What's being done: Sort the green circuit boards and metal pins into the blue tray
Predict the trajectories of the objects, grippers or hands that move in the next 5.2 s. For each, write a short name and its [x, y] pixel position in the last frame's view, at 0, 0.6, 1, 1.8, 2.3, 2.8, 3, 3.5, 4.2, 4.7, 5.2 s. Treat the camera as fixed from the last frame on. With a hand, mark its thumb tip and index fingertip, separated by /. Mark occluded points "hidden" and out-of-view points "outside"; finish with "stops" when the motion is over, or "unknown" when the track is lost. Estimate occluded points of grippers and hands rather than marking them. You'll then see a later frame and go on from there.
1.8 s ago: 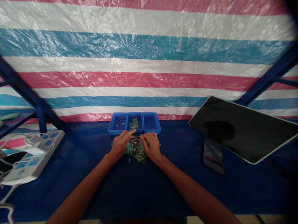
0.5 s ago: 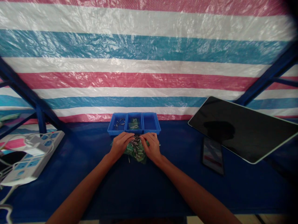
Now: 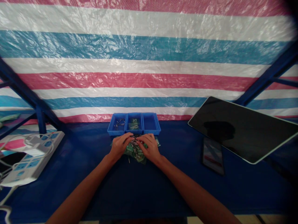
small green circuit board: hidden hidden hidden hidden hidden [143, 138] [139, 134] [139, 134] [134, 138] stops
left hand: [132, 139]/[133, 135] [133, 140]/[134, 138] [123, 127]/[123, 124] [133, 138]/[133, 137] [133, 140]/[134, 138] [133, 139]/[134, 135] [134, 141]/[136, 131] [135, 142]/[138, 132] [131, 140]/[132, 140] [132, 140]/[134, 138] [132, 139]/[134, 136]
right hand: [138, 142]/[136, 141] [142, 139]/[140, 139] [144, 137]/[140, 135] [144, 137]/[144, 134] [144, 137]/[143, 135] [146, 135]/[143, 134] [145, 138]/[142, 136] [145, 139]/[141, 137] [138, 143]/[136, 138] stops

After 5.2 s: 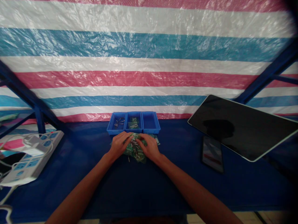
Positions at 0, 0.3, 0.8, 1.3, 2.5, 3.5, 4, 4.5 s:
right hand: [138, 141]/[137, 137] [137, 142]/[137, 138] [138, 141]/[137, 141] [137, 142]/[139, 144] [141, 140]/[139, 137] [138, 141]/[137, 142] [138, 142]/[137, 142] [142, 140]/[137, 134]

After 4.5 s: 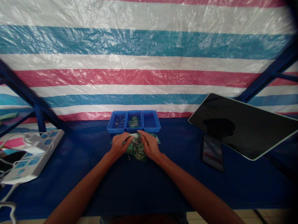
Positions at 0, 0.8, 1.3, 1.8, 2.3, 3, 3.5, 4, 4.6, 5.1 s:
small green circuit board: [135, 135] [136, 132] [137, 136] [137, 136] [137, 136] [134, 130] [139, 115] [139, 122] [136, 123] [136, 123]
left hand: [132, 138]/[132, 138] [130, 134]/[131, 131] [132, 136]/[130, 132] [135, 139]/[134, 138] [133, 138]/[133, 136] [130, 134]/[131, 131] [137, 117]/[139, 115] [139, 122]/[137, 125] [137, 161]/[139, 141] [136, 153]/[139, 141]
right hand: [142, 138]/[138, 133] [143, 136]/[141, 136] [143, 137]/[140, 136] [142, 138]/[138, 133] [140, 137]/[141, 139] [143, 136]/[139, 133] [142, 137]/[138, 136] [142, 138]/[138, 137] [144, 134]/[140, 132] [145, 133]/[142, 133]

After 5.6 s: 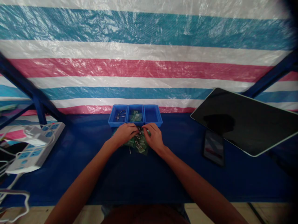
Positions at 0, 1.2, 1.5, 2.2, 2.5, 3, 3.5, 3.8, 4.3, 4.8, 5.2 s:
left hand: [138, 132]/[138, 132] [134, 131]/[134, 132] [135, 130]/[136, 130] [137, 130]/[138, 129] [135, 131]/[136, 131] [135, 131]/[136, 130] [134, 131]/[135, 130] [134, 131]/[135, 131] [134, 133]/[135, 132] [134, 133]/[138, 129] [134, 131]/[134, 125]

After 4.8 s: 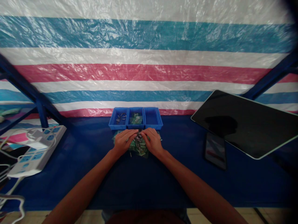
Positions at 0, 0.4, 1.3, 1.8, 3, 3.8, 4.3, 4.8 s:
metal pin: [140, 132] [138, 131] [133, 130] [136, 130] [139, 133] [138, 132] hidden hidden
left hand: [135, 136]/[138, 132] [134, 134]/[135, 128] [130, 132]/[132, 130] [134, 133]/[136, 129] [136, 135]/[137, 134] [135, 134]/[136, 133] [124, 121]/[123, 122] [125, 123]/[124, 122]

